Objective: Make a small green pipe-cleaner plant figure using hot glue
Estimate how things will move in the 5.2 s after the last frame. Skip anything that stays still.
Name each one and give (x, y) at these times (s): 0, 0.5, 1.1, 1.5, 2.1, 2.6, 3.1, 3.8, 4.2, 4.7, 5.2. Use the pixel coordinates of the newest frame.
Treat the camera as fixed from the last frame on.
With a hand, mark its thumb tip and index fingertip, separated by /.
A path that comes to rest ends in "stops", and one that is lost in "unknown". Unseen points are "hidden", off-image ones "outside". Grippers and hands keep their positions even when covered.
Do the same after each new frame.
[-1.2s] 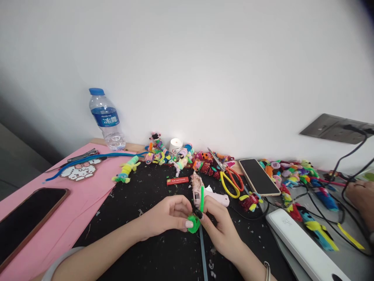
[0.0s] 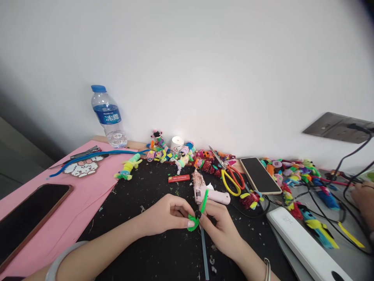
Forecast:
green pipe cleaner: (196, 221) (195, 224) (197, 212) (197, 211) (195, 211) (194, 210) (193, 210) (193, 210) (194, 208) (193, 207) (188, 200)
left hand: (194, 227)/(195, 220) (195, 231)/(193, 219) (193, 217)/(193, 206) (192, 209)/(193, 202) (192, 208)/(195, 203) (189, 204)/(191, 201) (186, 203)/(188, 205) (187, 213)/(189, 209) (189, 213)/(190, 205) (187, 210)/(188, 205) (182, 197)/(183, 193)
right hand: (198, 213)/(208, 231) (199, 216)/(207, 225) (202, 205)/(205, 212) (203, 204)/(205, 209) (201, 207)/(203, 208) (201, 207)/(202, 208) (201, 207)/(202, 208) (203, 204)/(202, 206) (204, 203)/(204, 205) (204, 204)/(203, 207) (197, 217)/(191, 211)

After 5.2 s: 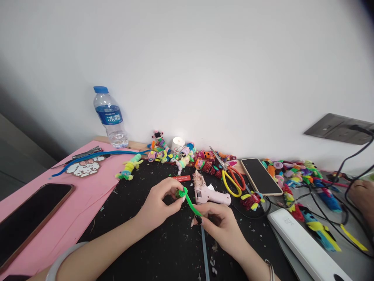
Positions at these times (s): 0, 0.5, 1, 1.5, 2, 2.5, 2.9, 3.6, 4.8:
green pipe cleaner: (189, 201) (189, 197) (184, 194) (184, 194) (184, 196) (184, 196) (184, 196) (183, 197) (192, 215)
pale pink hot glue gun: (203, 192) (203, 191) (215, 188) (216, 199) (216, 199) (216, 198) (217, 196) (217, 195) (202, 190)
left hand: (183, 197)/(184, 194) (183, 191)/(182, 185) (181, 186)/(180, 182) (182, 187)/(181, 183) (182, 189)/(181, 184) (182, 189)/(181, 184) (182, 189)/(180, 184) (181, 189)/(181, 185) (189, 205)/(190, 200)
right hand: (197, 218)/(191, 212) (215, 202)/(209, 184) (215, 197)/(214, 186) (208, 207)/(211, 206) (206, 206)/(211, 207) (208, 205)/(209, 204) (209, 203)/(209, 203) (209, 201)/(206, 195) (204, 206)/(201, 203)

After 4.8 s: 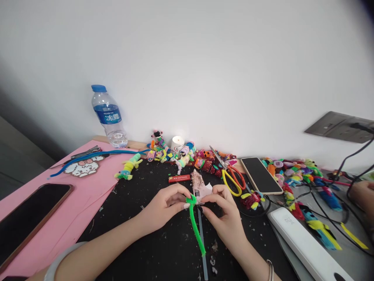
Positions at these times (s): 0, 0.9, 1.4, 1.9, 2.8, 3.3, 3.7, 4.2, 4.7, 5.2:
right hand: (204, 205)/(200, 202) (207, 200)/(205, 200) (206, 203)/(202, 204) (205, 203)/(202, 204) (229, 185)/(224, 180) (227, 186)/(228, 183) (230, 187)/(225, 177) (233, 186)/(230, 183) (234, 188)/(234, 179) (231, 189)/(228, 180)

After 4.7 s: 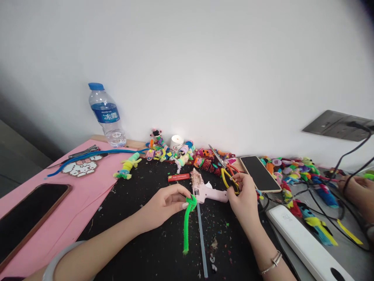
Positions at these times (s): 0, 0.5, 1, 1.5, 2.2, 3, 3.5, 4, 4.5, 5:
right hand: (233, 186)/(233, 178) (230, 187)/(227, 178) (231, 186)/(224, 177) (224, 185)/(217, 172) (221, 181)/(216, 173) (219, 172)/(217, 167) (221, 178)/(219, 165) (218, 179)/(214, 175) (220, 180)/(216, 173) (223, 178)/(220, 179)

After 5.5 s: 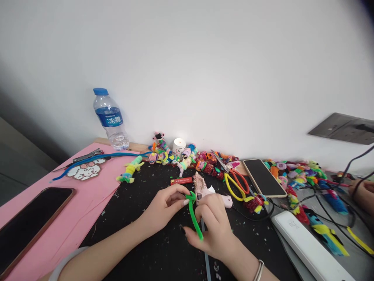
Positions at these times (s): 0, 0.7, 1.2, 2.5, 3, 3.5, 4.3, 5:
green pipe cleaner: (192, 209) (196, 201) (195, 202) (193, 202) (193, 204) (193, 202) stops
left hand: (189, 201)/(190, 195) (189, 198)/(189, 196) (189, 200)/(190, 197) (189, 200)/(190, 197) (190, 202)/(190, 198) (189, 199)/(190, 196) (191, 210)/(189, 196) (192, 206)/(190, 197)
right hand: (188, 223)/(197, 223) (207, 201)/(204, 208) (205, 201)/(205, 210) (203, 203)/(200, 203) (204, 199)/(201, 203) (201, 200)/(198, 203) (201, 202)/(199, 206) (201, 203)/(198, 208)

